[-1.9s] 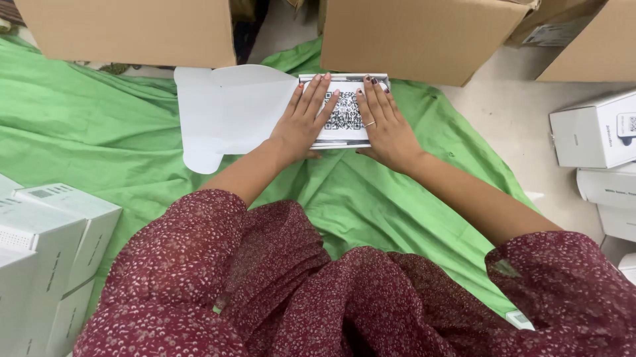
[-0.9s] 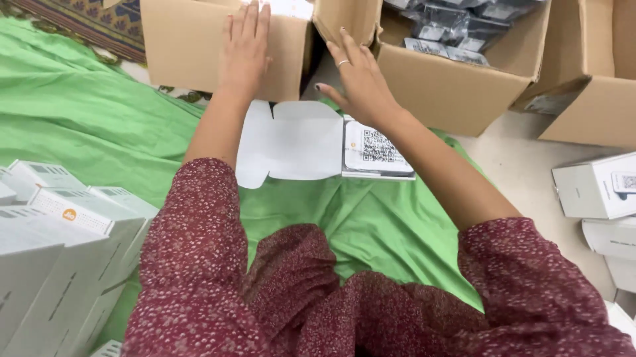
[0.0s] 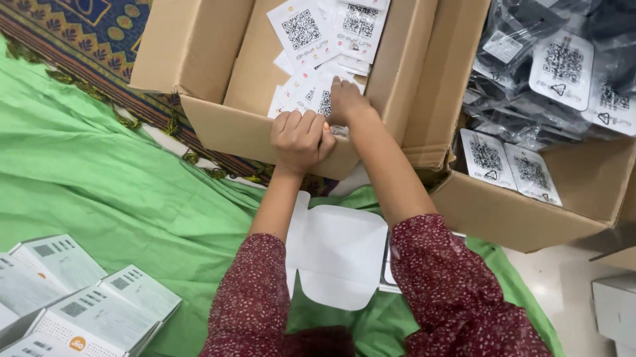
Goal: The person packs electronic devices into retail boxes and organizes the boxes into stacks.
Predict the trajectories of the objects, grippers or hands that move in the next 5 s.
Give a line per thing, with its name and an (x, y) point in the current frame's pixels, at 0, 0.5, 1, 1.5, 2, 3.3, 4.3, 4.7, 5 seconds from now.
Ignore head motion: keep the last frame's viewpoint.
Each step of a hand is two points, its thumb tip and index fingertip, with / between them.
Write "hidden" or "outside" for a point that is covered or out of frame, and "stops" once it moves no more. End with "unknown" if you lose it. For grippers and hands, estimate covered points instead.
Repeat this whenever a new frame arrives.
white JioVoiceBox retail box: (363, 258) (363, 258) (363, 258) (363, 258) (363, 258) (403, 261) (401, 254) (399, 252) (408, 274)
white QR code card: (326, 101) (329, 108) (325, 107) (324, 104) (318, 37) (399, 245) (399, 236) (398, 234) (403, 253)
left hand: (326, 123)/(317, 124) (323, 127)/(316, 128) (324, 124)/(315, 127) (324, 122)/(315, 125) (329, 108)/(320, 109) (376, 255)/(376, 222) (384, 251)/(370, 212) (394, 257)/(391, 214) (358, 198)/(364, 186)
right hand: (328, 124)/(340, 74) (329, 122)/(346, 78) (323, 134)/(345, 82) (322, 134)/(340, 68) (352, 39)/(353, 46) (432, 271)/(448, 244) (415, 283)/(440, 237) (403, 277)/(421, 229) (386, 290)/(388, 260)

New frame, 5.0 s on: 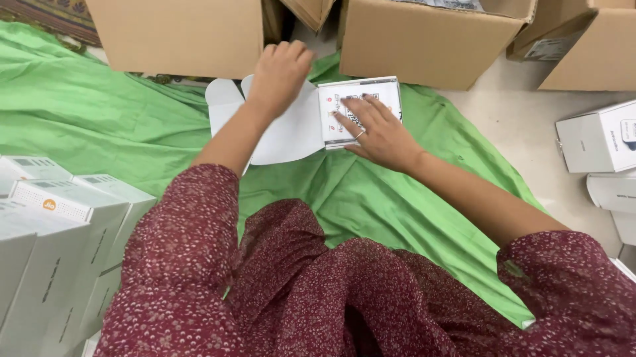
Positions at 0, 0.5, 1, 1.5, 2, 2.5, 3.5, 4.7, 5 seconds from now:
white JioVoiceBox retail box: (353, 114) (365, 120) (381, 106) (392, 101) (385, 105) (380, 109) (388, 112) (391, 101) (390, 103)
white QR code card: (356, 111) (381, 117) stops
left hand: (305, 69)/(309, 57) (259, 27)/(259, 20) (286, 126)/(290, 68) (366, 160)/(332, 83) (342, 155)/(338, 67) (352, 161)/(343, 77) (341, 157)/(347, 72) (342, 138)/(350, 77) (389, 157)/(345, 95)
right hand: (345, 148)/(337, 112) (320, 159)/(315, 155) (388, 155)/(394, 127) (397, 143)/(408, 115) (393, 140)/(399, 118) (400, 157)/(399, 144) (406, 89)/(396, 74) (408, 90)/(410, 70) (406, 91)/(409, 75)

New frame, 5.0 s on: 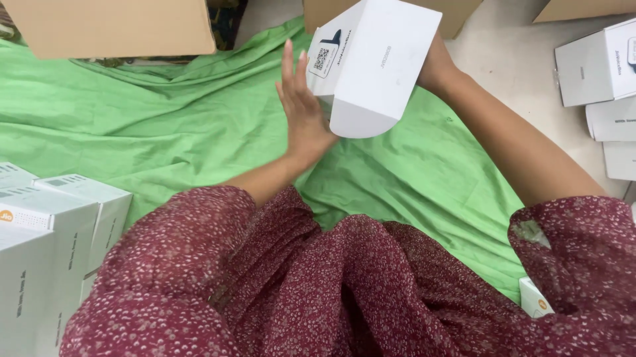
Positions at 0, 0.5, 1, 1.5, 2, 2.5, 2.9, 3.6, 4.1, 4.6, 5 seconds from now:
white JioVoiceBox retail box: (363, 65) (348, 55) (351, 63) (353, 62) (353, 62) (355, 61) (352, 75) (348, 76) (347, 86) (362, 82) (354, 52)
left hand: (367, 127)/(309, 59) (314, 81)/(301, 10) (317, 90)/(295, 20) (314, 63)/(311, 12) (320, 56)/(313, 14) (314, 68)/(312, 10) (315, 107)/(323, 57) (337, 146)/(354, 107) (344, 144)/(306, 77) (327, 70)/(293, 49) (320, 8)/(308, 37)
right hand: (383, 50)/(386, 30) (387, 51)/(383, 35) (397, 62)/(393, 49) (402, 46)/(393, 41) (391, 52)/(385, 40) (396, 52)/(389, 39) (397, 112)/(388, 95) (380, 106)/(382, 67) (368, 114)/(389, 63) (417, 50)/(400, 56) (409, 26)/(399, 12)

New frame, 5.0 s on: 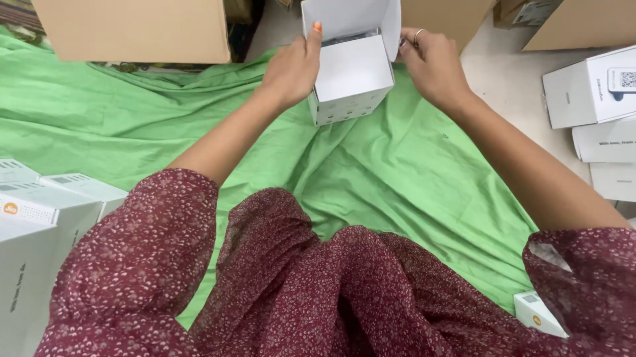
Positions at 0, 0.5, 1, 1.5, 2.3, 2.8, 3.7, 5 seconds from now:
white JioVoiceBox retail box: (350, 67) (346, 66) (347, 70) (344, 76) (342, 85) (335, 105) (353, 124) (339, 115)
left hand: (318, 27)/(307, 53) (309, 44)/(307, 69) (318, 71)/(306, 75) (326, 122)/(323, 34) (318, 120)/(334, 55) (342, 141)/(353, 114) (335, 155)/(362, 112) (341, 163)/(343, 115)
right hand: (401, 44)/(392, 31) (389, 53)/(394, 58) (392, 67)/(399, 74) (357, 116)/(385, 22) (367, 109)/(361, 76) (380, 103)/(365, 85) (360, 167)/(386, 101) (415, 101)/(495, 31)

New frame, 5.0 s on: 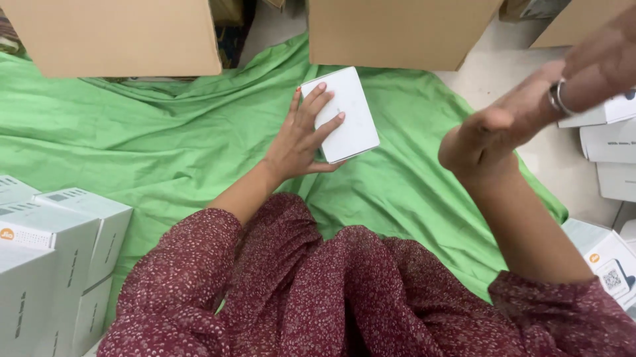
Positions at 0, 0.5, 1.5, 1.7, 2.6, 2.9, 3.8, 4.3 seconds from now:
white JioVoiceBox retail box: (340, 114) (330, 118) (316, 61) (203, 96) hidden outside outside outside
left hand: (341, 163)/(344, 115) (343, 172)/(298, 89) (215, 151)/(172, 25) (186, 242)/(28, 117) unknown
right hand: (419, 102)/(503, 29) (309, 135)/(339, 69) (433, 35)/(367, 1) (363, 42)/outside unknown

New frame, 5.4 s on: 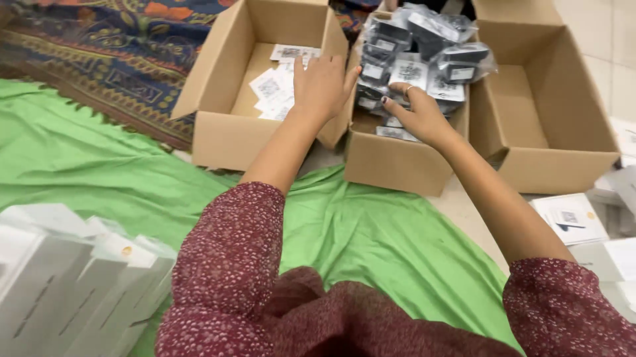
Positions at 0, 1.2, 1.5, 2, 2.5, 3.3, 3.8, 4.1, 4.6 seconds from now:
white JioVoiceBox retail box with loose flap: hidden outside outside outside outside (621, 239) (473, 180) (366, 188) (342, 195)
left hand: (358, 66)/(337, 66) (614, 216)/(610, 203) (622, 226)/(620, 206) (615, 246)/(609, 218) (585, 248)/(597, 230) (560, 190)/(536, 200) (436, 153)/(419, 163) (339, 183)/(322, 188) (305, 167)/(299, 169)
right hand: (385, 101)/(392, 84) outside outside (629, 259)/outside outside outside (519, 201)/(491, 190) (406, 198)/(390, 196) (366, 223)/(385, 192)

